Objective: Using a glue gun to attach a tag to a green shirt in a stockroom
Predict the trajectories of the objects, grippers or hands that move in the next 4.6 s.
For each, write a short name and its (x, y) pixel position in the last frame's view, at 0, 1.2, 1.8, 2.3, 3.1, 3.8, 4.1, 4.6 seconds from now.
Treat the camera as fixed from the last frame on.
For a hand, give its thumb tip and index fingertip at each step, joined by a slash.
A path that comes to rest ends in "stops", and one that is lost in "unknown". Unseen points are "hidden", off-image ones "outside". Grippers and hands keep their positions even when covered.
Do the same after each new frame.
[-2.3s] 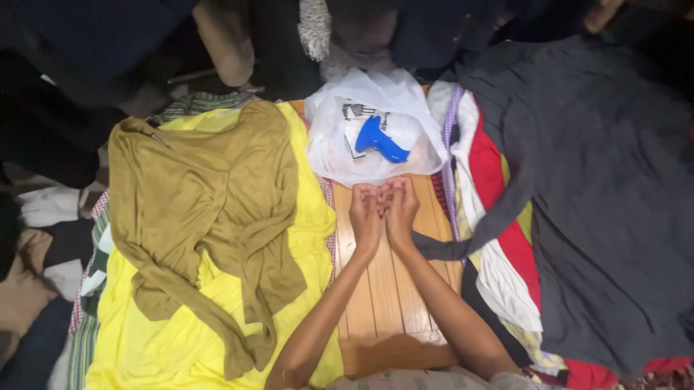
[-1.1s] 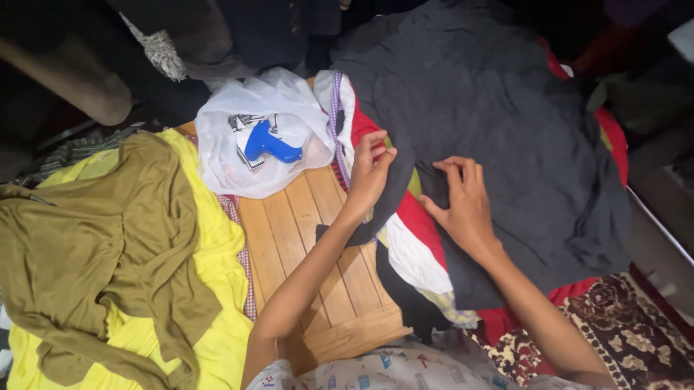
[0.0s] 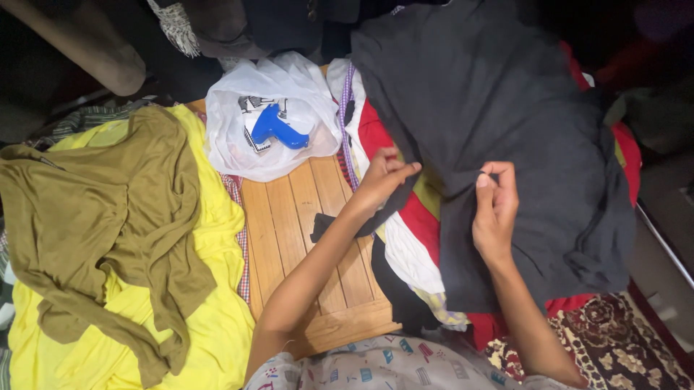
dark grey long-sleeved shirt: (493, 157) (437, 195) (394, 226) (314, 238) (282, 208) (308, 259) (319, 260) (311, 247)
left hand: (416, 165)/(397, 151) (333, 237)/(339, 220) (248, 247)/(257, 238) (160, 235)/(170, 228) (131, 230)/(157, 215) (217, 269)/(211, 262) (262, 194)/(230, 178) (213, 192)/(225, 191)
right hand: (495, 178)/(491, 174) (458, 185)/(500, 158) (393, 206)/(395, 195) (323, 195)/(323, 185) (309, 201)/(318, 192) (298, 228)/(306, 221) (275, 217)/(272, 198) (305, 174)/(310, 175)

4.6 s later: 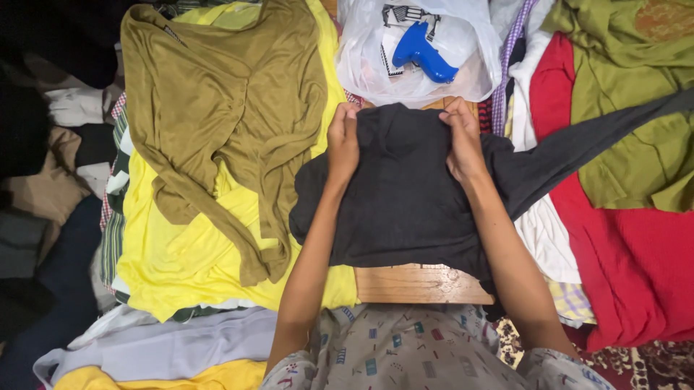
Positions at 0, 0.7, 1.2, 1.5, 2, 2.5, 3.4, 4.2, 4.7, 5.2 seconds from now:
left hand: (349, 107)/(360, 110) (357, 114)/(365, 114) (402, 144)/(400, 131) (390, 130)/(391, 131) (385, 123)/(389, 131) (382, 125)/(387, 133) (396, 137)/(394, 135) (398, 139)/(394, 137) (396, 137)/(393, 136) (391, 131)/(387, 132)
right hand: (444, 113)/(450, 116) (406, 142)/(402, 122) (413, 128)/(419, 131) (411, 133)/(415, 119) (417, 130)/(411, 130) (412, 139)/(414, 140) stops

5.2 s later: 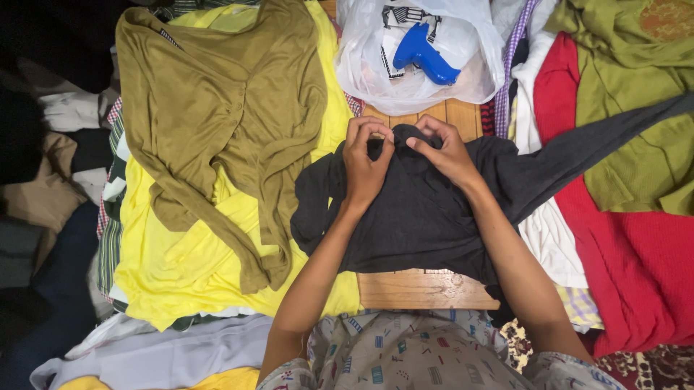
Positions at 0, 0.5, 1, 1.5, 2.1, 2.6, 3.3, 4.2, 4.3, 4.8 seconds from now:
blue tagging gun: (422, 53) (422, 53) (422, 53) (422, 53) (419, 51) (428, 64) (497, 122) (496, 117) stops
left hand: (390, 136)/(387, 137) (390, 135)/(387, 135) (386, 133)/(382, 134) (377, 131)/(375, 131) (370, 131)/(374, 131) (376, 130)/(373, 130) (386, 122)/(383, 121) (390, 63)/(405, 61) (388, 61)/(403, 60) (383, 58)/(400, 52)
right hand: (408, 141)/(413, 140) (412, 136)/(415, 117) (413, 129)/(413, 118) (431, 110)/(435, 101) (422, 72)/(436, 42) (425, 95)/(446, 52) (476, 135)/(485, 126) (472, 129)/(466, 116) stops

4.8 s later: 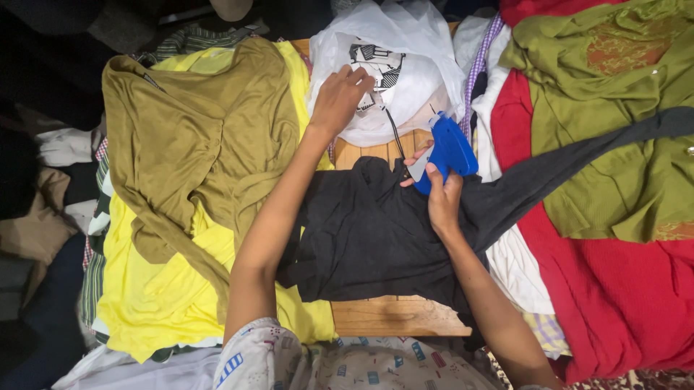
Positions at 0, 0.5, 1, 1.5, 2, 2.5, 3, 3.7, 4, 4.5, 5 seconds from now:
blue tagging gun: (447, 151) (446, 151) (446, 151) (447, 150) (438, 157) (406, 168) (393, 175) (397, 176) (440, 165) (465, 166) (427, 165)
black-and-white striped tag: hidden hidden (367, 99) (367, 104) (373, 124) (361, 164) (353, 169) (368, 173) (420, 141) (448, 139) (402, 148)
left hand: (351, 91)/(366, 86) (354, 98)/(362, 96) (360, 99)/(362, 100) (362, 87)/(363, 94) (375, 113)/(375, 100) (362, 156)/(349, 152) (351, 161)/(343, 159) (363, 172)/(355, 164) (344, 167)/(340, 162) (361, 180)/(360, 155) (354, 172)/(358, 156)
right hand: (429, 162)/(424, 148) (428, 162)/(421, 148) (429, 161)/(425, 145) (429, 161)/(425, 146) (414, 163)/(416, 153) (407, 175)/(387, 170) (393, 184)/(376, 180) (397, 180)/(385, 178) (419, 156)/(429, 169) (456, 158)/(457, 158) (420, 163)/(426, 167)

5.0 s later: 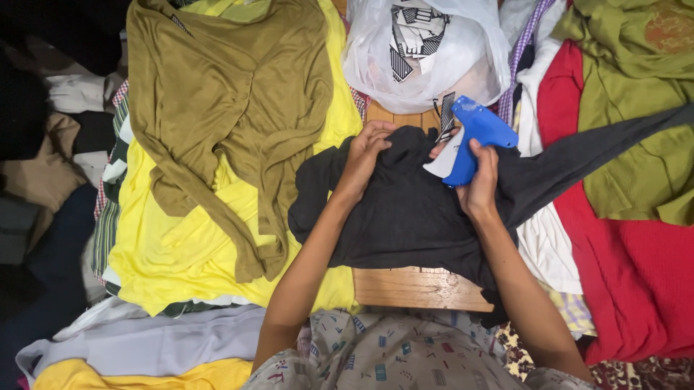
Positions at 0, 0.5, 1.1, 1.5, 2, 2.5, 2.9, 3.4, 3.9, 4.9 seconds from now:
blue tagging gun: (474, 135) (462, 138) (446, 150) (444, 150) (444, 151) (444, 153) stops
black-and-white striped tag: (447, 117) (433, 128) (414, 150) (413, 149) (411, 152) (411, 153) (412, 155) (408, 161) stops
left hand: (387, 142)/(393, 127) (392, 136)/(397, 128) (384, 128)/(384, 119) (382, 131)/(374, 126) (391, 134)/(389, 128) (397, 139)/(395, 130) (402, 144)/(399, 134) (406, 145)/(406, 135) (405, 144)/(404, 140) (408, 149)/(410, 144)
right hand: (466, 133)/(468, 140) (459, 145)/(448, 137) (448, 155)/(432, 148) (444, 154)/(435, 150) (447, 153)/(424, 156) (448, 156)/(423, 160) (448, 156)/(422, 162) (438, 156)/(421, 158) (437, 157)/(423, 159) (440, 155)/(442, 157)

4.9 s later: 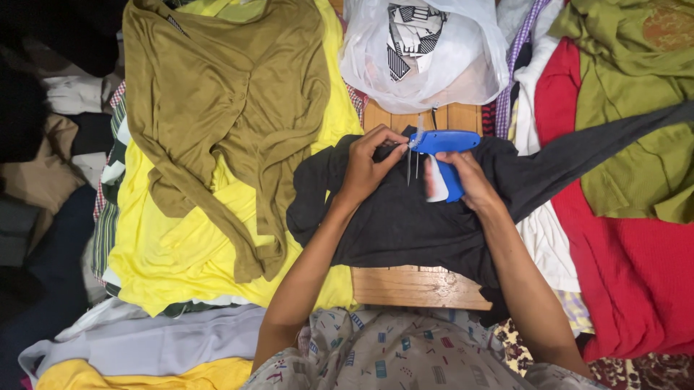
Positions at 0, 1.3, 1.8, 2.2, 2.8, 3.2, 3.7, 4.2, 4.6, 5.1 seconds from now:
blue tagging gun: (442, 154) (432, 152) (432, 153) (434, 153) (507, 127) (462, 130) (446, 137) (465, 129) (506, 58) (452, 47)
black-and-white striped tag: (409, 160) (389, 149) (390, 150) (378, 146) stops
left hand: (406, 145)/(408, 140) (367, 130)/(366, 130) (366, 131)/(363, 131) (357, 131)/(354, 129) (361, 127)/(359, 126) stops
right hand: (439, 151)/(440, 153) (406, 148)/(420, 165) (405, 151)/(417, 164) (410, 149)/(418, 160) (471, 132)/(479, 118) (438, 147)/(455, 133) (448, 153)/(453, 137) (451, 138)/(457, 129) (475, 60)/(481, 55) (454, 69)/(460, 53)

